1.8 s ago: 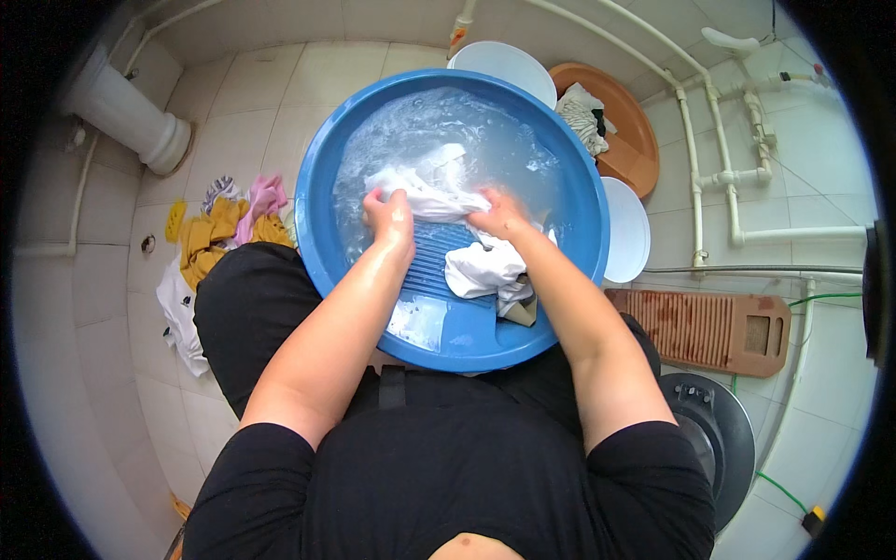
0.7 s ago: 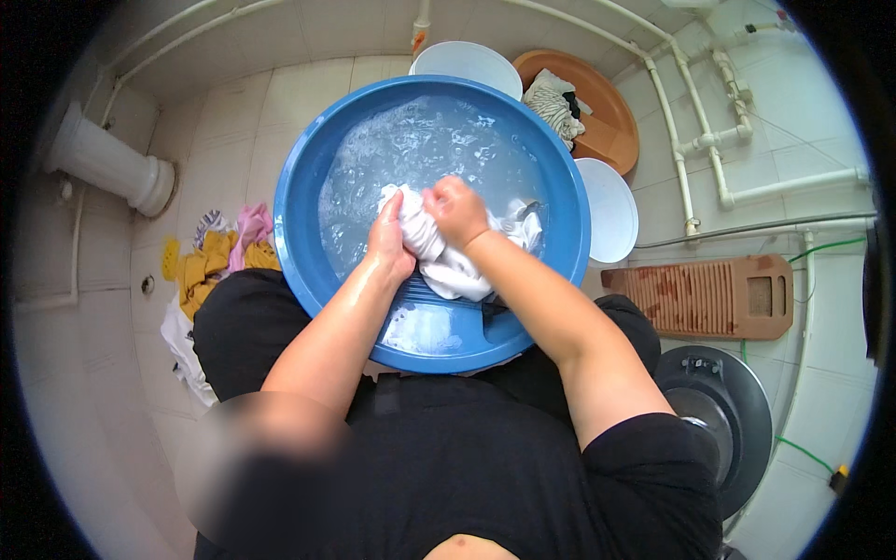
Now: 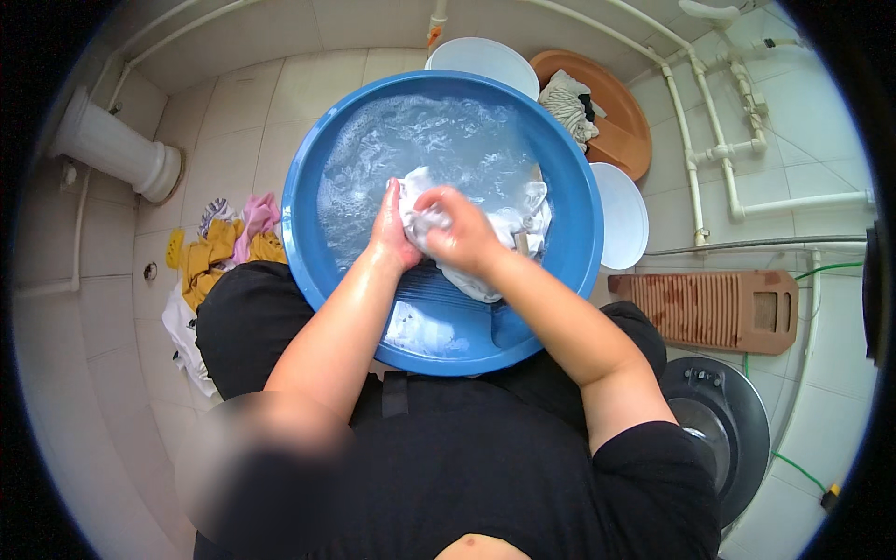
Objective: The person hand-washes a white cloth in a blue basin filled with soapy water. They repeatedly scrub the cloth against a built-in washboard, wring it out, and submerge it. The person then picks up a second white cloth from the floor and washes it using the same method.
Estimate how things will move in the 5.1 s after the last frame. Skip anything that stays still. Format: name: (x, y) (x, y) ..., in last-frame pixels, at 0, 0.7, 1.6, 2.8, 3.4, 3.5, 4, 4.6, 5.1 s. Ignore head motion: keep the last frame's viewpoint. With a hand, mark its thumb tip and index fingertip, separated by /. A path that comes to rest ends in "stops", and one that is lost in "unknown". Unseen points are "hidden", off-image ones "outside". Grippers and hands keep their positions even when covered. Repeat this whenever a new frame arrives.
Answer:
white garment with khaki waistband: (476, 231) (488, 237) (482, 228) (455, 200) (489, 225) (494, 223) (458, 182) (453, 216) (453, 207)
left hand: (398, 179)/(433, 185) (411, 194)/(435, 198) (397, 181)/(422, 185) (403, 186)/(384, 178) (419, 192)/(437, 196) (424, 192)/(442, 196) (414, 187)/(400, 168) (402, 195)/(398, 194) (380, 189)/(373, 191)
right hand: (429, 231)/(425, 210) (427, 205)/(435, 207) (409, 261)/(404, 225) (469, 187)/(480, 179) (424, 218)/(431, 218) (437, 205)/(440, 209) (477, 147)/(491, 154) (485, 188)/(493, 178) (442, 194)/(451, 180)

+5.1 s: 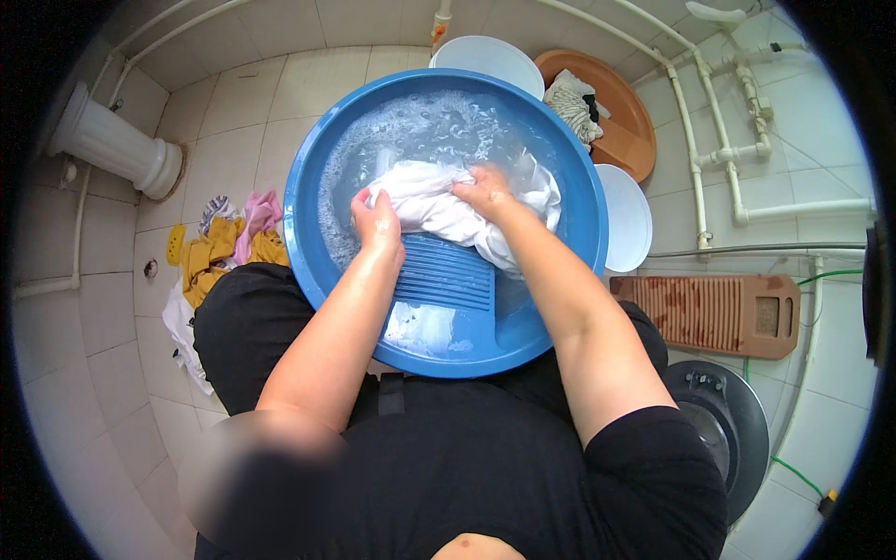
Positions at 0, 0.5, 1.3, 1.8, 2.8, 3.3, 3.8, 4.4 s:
white garment with khaki waistband: (455, 207) (489, 227) (453, 207) (483, 221) (436, 206) (470, 210) (513, 202) (477, 207)
left hand: (381, 189)/(374, 191) (392, 186)/(418, 188) (382, 183)/(394, 184) (397, 174)/(402, 178) (358, 188)/(337, 190) (452, 176)/(445, 168) (460, 156)/(460, 171) (401, 141)/(395, 159)
right hand: (444, 195)/(453, 180) (382, 256)/(390, 235) (450, 181)/(465, 165) (396, 259)/(404, 244) (444, 184)/(460, 185) (472, 165)/(461, 150) (482, 157)/(466, 170) (442, 169)/(428, 185)

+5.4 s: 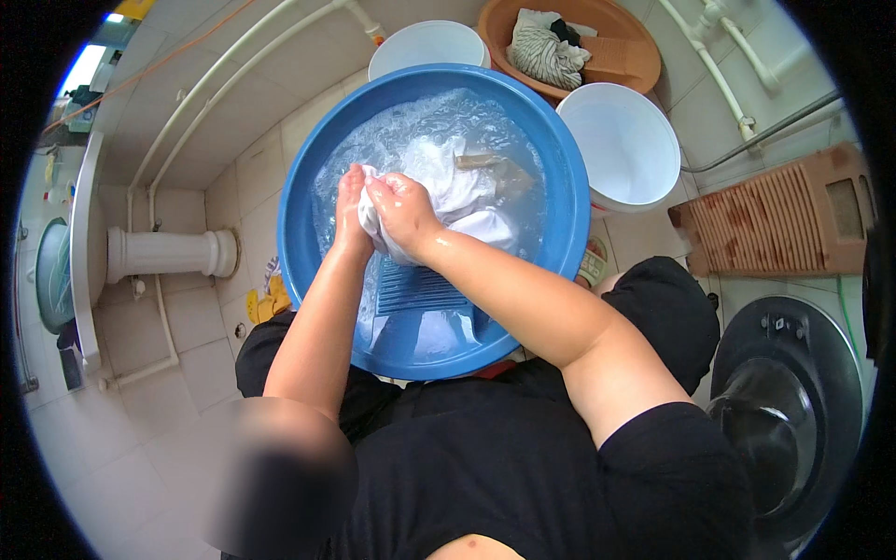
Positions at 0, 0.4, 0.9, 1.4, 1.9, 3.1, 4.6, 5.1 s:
white garment with khaki waistband: (441, 196) (360, 201) (382, 168) (391, 160) (407, 167) (365, 191) (393, 241) (310, 244)
left hand: (361, 171)/(374, 170) (304, 188)/(325, 164) (303, 203)/(300, 187) (370, 196)/(370, 181) (391, 211)/(375, 188) (311, 195)/(328, 172) (392, 264)/(371, 213) (179, 292)/(207, 232)
right hand: (371, 181)/(373, 186) (385, 182)/(376, 167) (431, 119)/(424, 113) (452, 200)/(453, 156) (443, 159)/(448, 144) (428, 149)/(401, 179) (413, 248)/(434, 206) (424, 205)/(436, 197)

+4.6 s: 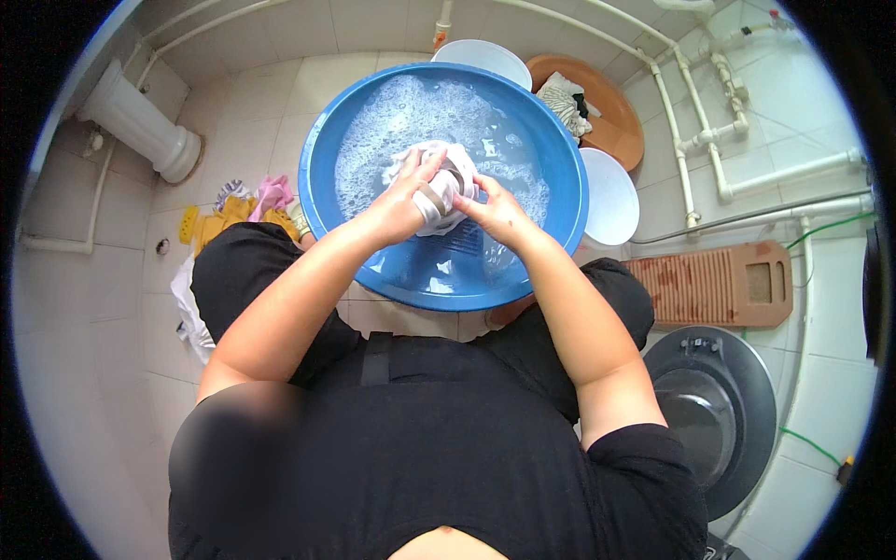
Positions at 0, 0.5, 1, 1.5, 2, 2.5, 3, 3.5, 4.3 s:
white garment with khaki waistband: (441, 185) (409, 141) (475, 193) (471, 198) (457, 221) (471, 219) (460, 234) (447, 220) (467, 224)
left hand: (446, 198)/(441, 153) (348, 71)/(413, 55) (374, 222)/(390, 195) (431, 216)/(434, 204) (429, 277)/(417, 271) (408, 249)/(410, 245) (426, 261)/(411, 246) (358, 181)/(385, 174) (358, 192)/(397, 182)
right hand: (457, 197)/(471, 177) (475, 170)/(477, 171) (539, 148)/(532, 136) (524, 165)/(516, 133) (505, 217)/(503, 211) (520, 195)/(521, 182) (494, 239)/(494, 228) (516, 186)/(519, 186) (578, 175)/(574, 185)

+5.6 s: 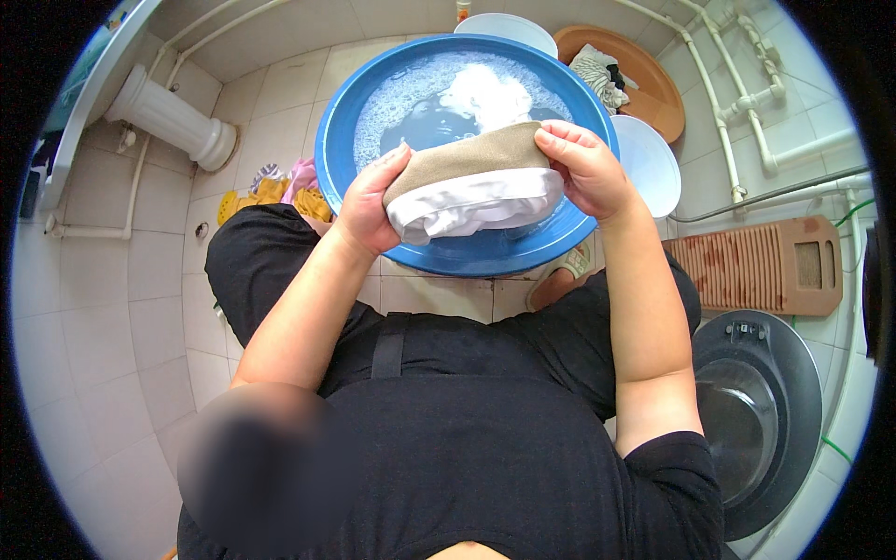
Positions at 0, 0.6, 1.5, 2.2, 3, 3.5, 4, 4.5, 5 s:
white garment with khaki waistband: (473, 179) (476, 162) (484, 158) (499, 145) (492, 152) (487, 158) (499, 158) (508, 146) (504, 158)
left hand: (399, 146)/(443, 151) (431, 146)/(459, 150) (447, 146)/(473, 157) (436, 142)/(470, 153) (447, 118)/(451, 136) (426, 199)/(455, 177) (466, 208)/(461, 125) (434, 120)/(454, 129) (422, 150)/(446, 154)
right hand: (541, 134)/(521, 134) (399, 222)/(420, 219) (447, 139)/(456, 158) (445, 143)/(451, 163) (450, 218)/(451, 188) (457, 247)/(464, 227) (522, 183)/(481, 159) (425, 204)/(438, 181) (410, 208)/(425, 208)

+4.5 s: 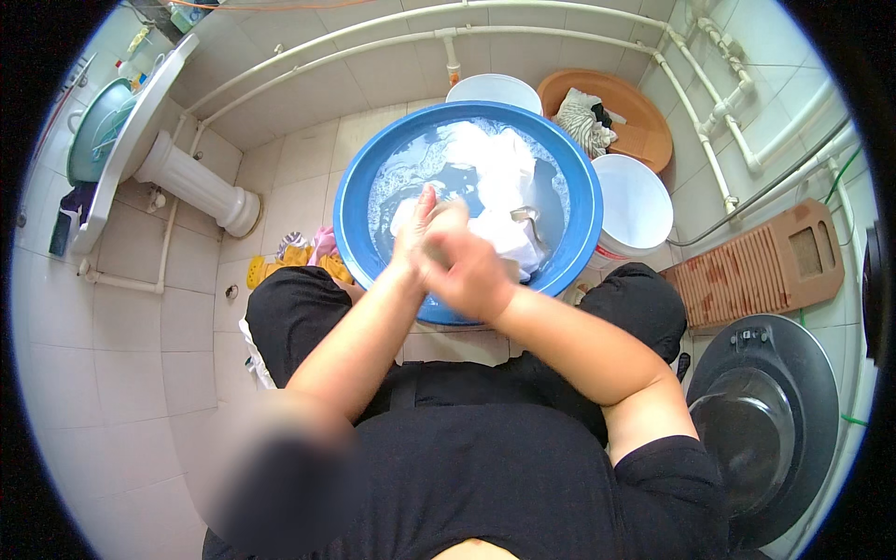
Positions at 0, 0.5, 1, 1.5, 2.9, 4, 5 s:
white garment with khaki waistband: (490, 207) (489, 218) (483, 212) (482, 208) (488, 221) (469, 244) (471, 242)
left hand: (428, 191)/(447, 197) (420, 219)/(440, 221) (439, 218)/(461, 217) (430, 219)/(453, 216) (458, 251)/(457, 225) (424, 186)/(434, 197) (429, 187)/(443, 192)
right hand: (422, 266)/(431, 246) (412, 270)/(425, 269) (448, 213)/(456, 227) (433, 242)/(441, 249) (509, 194)/(520, 183) (471, 197)/(456, 184) (464, 176)/(479, 185)

